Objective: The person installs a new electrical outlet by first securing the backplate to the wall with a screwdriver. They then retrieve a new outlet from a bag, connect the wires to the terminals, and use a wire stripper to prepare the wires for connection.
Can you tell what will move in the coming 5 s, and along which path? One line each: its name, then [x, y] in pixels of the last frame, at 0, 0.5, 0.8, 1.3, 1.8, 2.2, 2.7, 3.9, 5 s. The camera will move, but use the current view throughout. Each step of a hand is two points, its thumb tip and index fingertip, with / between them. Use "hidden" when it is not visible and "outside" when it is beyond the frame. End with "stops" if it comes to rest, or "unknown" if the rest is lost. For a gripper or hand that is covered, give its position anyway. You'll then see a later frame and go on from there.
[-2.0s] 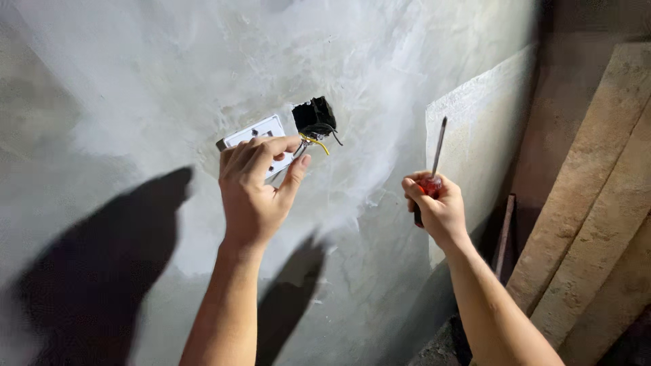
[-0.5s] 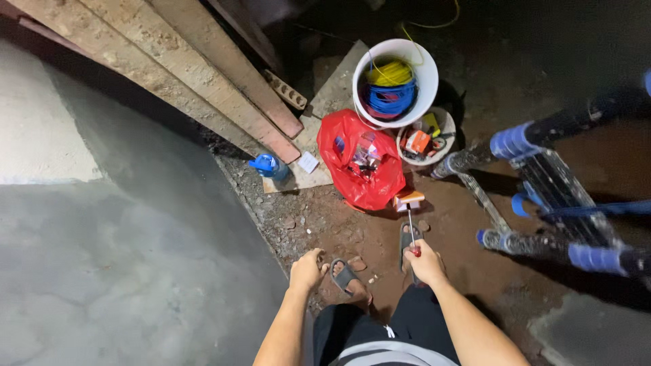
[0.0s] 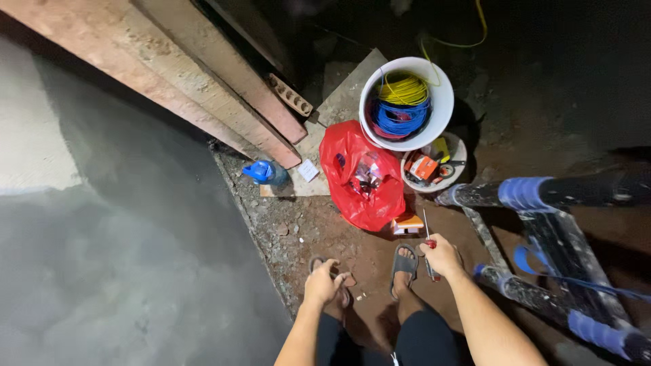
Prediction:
red-handled screwdriver: [429, 242] [395, 215] hidden hidden hidden hidden hidden hidden hidden
red plastic bag: [362, 176] [362, 176] [359, 169] [368, 179] [354, 172] [365, 178] [373, 178] [374, 196] [374, 196]
white outlet socket module: hidden hidden hidden hidden hidden [368, 203] [368, 196] [323, 151] [306, 209]
white outlet cover plate with round hole: hidden hidden hidden hidden hidden [368, 203] [368, 196] [323, 151] [306, 209]
clear plastic wrapper: hidden hidden hidden hidden hidden [368, 203] [366, 193] [320, 147] [283, 184]
left hand: [346, 274]/[336, 262] [329, 225]/[322, 218] [351, 183]/[353, 179] [342, 172]/[336, 150] [312, 190]/[310, 177] [330, 193]/[326, 183] [347, 187]/[344, 184] [323, 152]/[316, 152] [246, 177]/[258, 172]
right hand: [422, 246]/[428, 242] [388, 220]/[395, 214] [370, 200]/[369, 194] [385, 159]/[389, 142] [358, 194]/[353, 173] [375, 227]/[368, 223] [373, 197]/[373, 195] [324, 110]/[322, 121] [303, 232]/[281, 167]

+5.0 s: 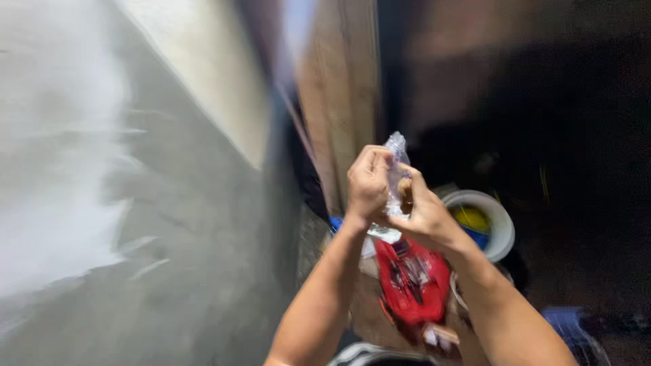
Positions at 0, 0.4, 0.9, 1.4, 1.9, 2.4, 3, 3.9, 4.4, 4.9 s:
white outlet socket module: [392, 208] [378, 250] [368, 282] [363, 295] [380, 282] [394, 210] [397, 210] [387, 210] [392, 213] [416, 207]
white outlet cover plate with round hole: [392, 208] [378, 250] [368, 282] [363, 295] [380, 282] [392, 210] [394, 210] [383, 212] [375, 217] [374, 216]
clear plastic wrapper: [394, 178] [322, 261] [378, 326] [417, 323] hidden hidden hidden hidden hidden hidden
left hand: [383, 153]/[389, 158] [322, 250]/[318, 250] [376, 312]/[372, 312] [359, 302]/[349, 284] [368, 284]/[374, 276] [386, 227]/[390, 217] [387, 230]/[391, 209] [384, 250]/[386, 211] [382, 243]/[383, 222] [379, 229]/[376, 223]
right hand: [382, 220]/[396, 170] [448, 268]/[455, 261] [387, 329]/[386, 317] [419, 325]/[423, 316] [405, 286]/[395, 290] [394, 208]/[409, 184] [392, 208]/[397, 197] [373, 216]/[394, 186] [404, 195]/[389, 194] [434, 197]/[404, 194]

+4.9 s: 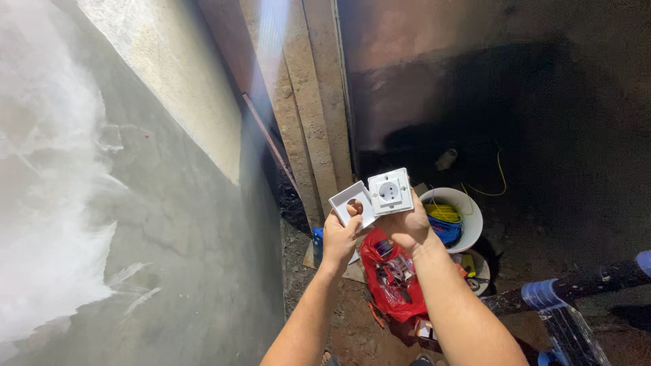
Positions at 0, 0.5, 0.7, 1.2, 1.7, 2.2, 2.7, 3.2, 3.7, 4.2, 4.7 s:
white outlet socket module: [391, 192] [364, 202] [362, 209] [376, 190] [364, 202] [357, 213] [367, 200] [399, 187] [413, 212] [418, 266] [398, 260]
white outlet cover plate with round hole: [353, 206] [351, 196] [365, 183] [358, 191] [369, 188] [369, 186] [369, 202] [372, 201] [346, 238] [364, 276] [353, 267]
left hand: [359, 216]/[356, 211] [359, 191]/[371, 183] [361, 194]/[374, 185] [365, 201]/[370, 195] [367, 199]/[375, 195] [365, 199]/[374, 195] [369, 205]/[374, 204] [373, 201]/[385, 204] [348, 246]/[344, 239] [358, 287]/[361, 280] [349, 277]/[348, 274]
right hand: [406, 180]/[379, 180] [359, 216]/[363, 188] [357, 226]/[357, 194] [378, 203]/[380, 179] [357, 212]/[376, 194] [362, 230]/[363, 200] [373, 214]/[375, 192] [413, 188]/[394, 182] [418, 225]/[419, 207] [421, 273]/[424, 261] [404, 263]/[401, 260]

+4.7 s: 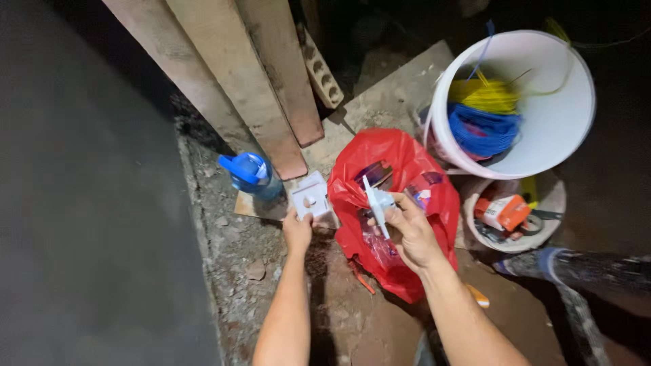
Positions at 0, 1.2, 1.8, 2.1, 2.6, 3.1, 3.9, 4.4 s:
white outlet socket module: [377, 205] outside hidden hidden hidden hidden hidden hidden
white outlet cover plate with round hole: [310, 200] outside hidden hidden hidden hidden hidden hidden
left hand: [308, 214]/[306, 208] outside unknown
right hand: [387, 210]/[380, 200] outside unknown

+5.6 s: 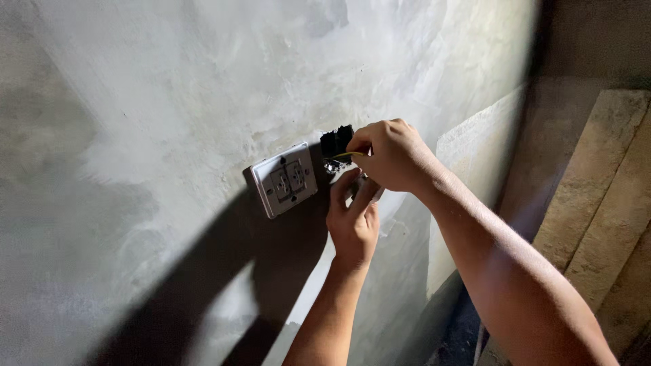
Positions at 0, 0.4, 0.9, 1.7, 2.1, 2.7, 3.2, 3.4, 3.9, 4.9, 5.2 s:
white outlet socket module: [366, 190] [368, 184] [391, 179] [385, 190] [373, 181] [416, 212] [404, 210] [397, 220] [361, 229] stops
pair of black wires: [346, 156] [351, 156] [360, 163] [360, 166] [358, 160] [372, 170] [377, 165] [379, 163] [379, 163] [338, 155] [339, 153]
yellow wire: [349, 154] [348, 152] [344, 172] stops
left hand: [369, 189]/[374, 175] [365, 193]/[366, 180] [386, 211]/[377, 179] [341, 164]/[346, 170] [342, 170]/[346, 170] [358, 155]/[360, 162] [357, 154]/[363, 155] [391, 180]/[387, 156] [367, 247]/[369, 217] [358, 246]/[364, 214] [358, 246]/[362, 215]
right hand: [358, 158]/[353, 146] [365, 161]/[362, 151] [376, 201]/[402, 144] [379, 203]/[385, 147] [366, 199]/[382, 139] [416, 227]/[425, 167] [404, 218]/[414, 170] [400, 235]/[412, 175] [380, 162]/[376, 148] [342, 153]/[359, 157] [346, 157]/[353, 145]

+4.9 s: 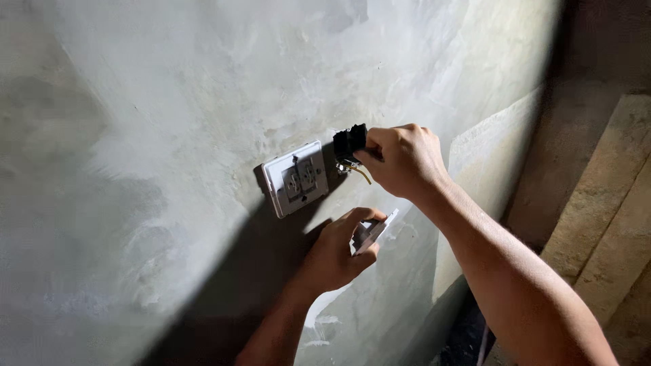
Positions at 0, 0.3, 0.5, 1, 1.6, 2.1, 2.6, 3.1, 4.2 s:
white outlet socket module: [372, 233] [374, 230] [371, 232] [371, 237] [375, 238] [509, 347] outside outside outside
pair of black wires: [358, 155] [359, 153] [358, 156] [346, 157] [370, 167] [368, 179] hidden hidden hidden
left hand: [375, 250]/[381, 217] [374, 249]/[380, 217] [374, 248]/[379, 217] [369, 254]/[378, 221] [375, 252]/[380, 221] outside/[517, 317] outside outside outside
right hand: [359, 153]/[377, 157] [364, 157]/[371, 145] [368, 162]/[364, 156] [350, 157]/[354, 151] [384, 183]/[395, 179] outside/[527, 300] outside outside outside

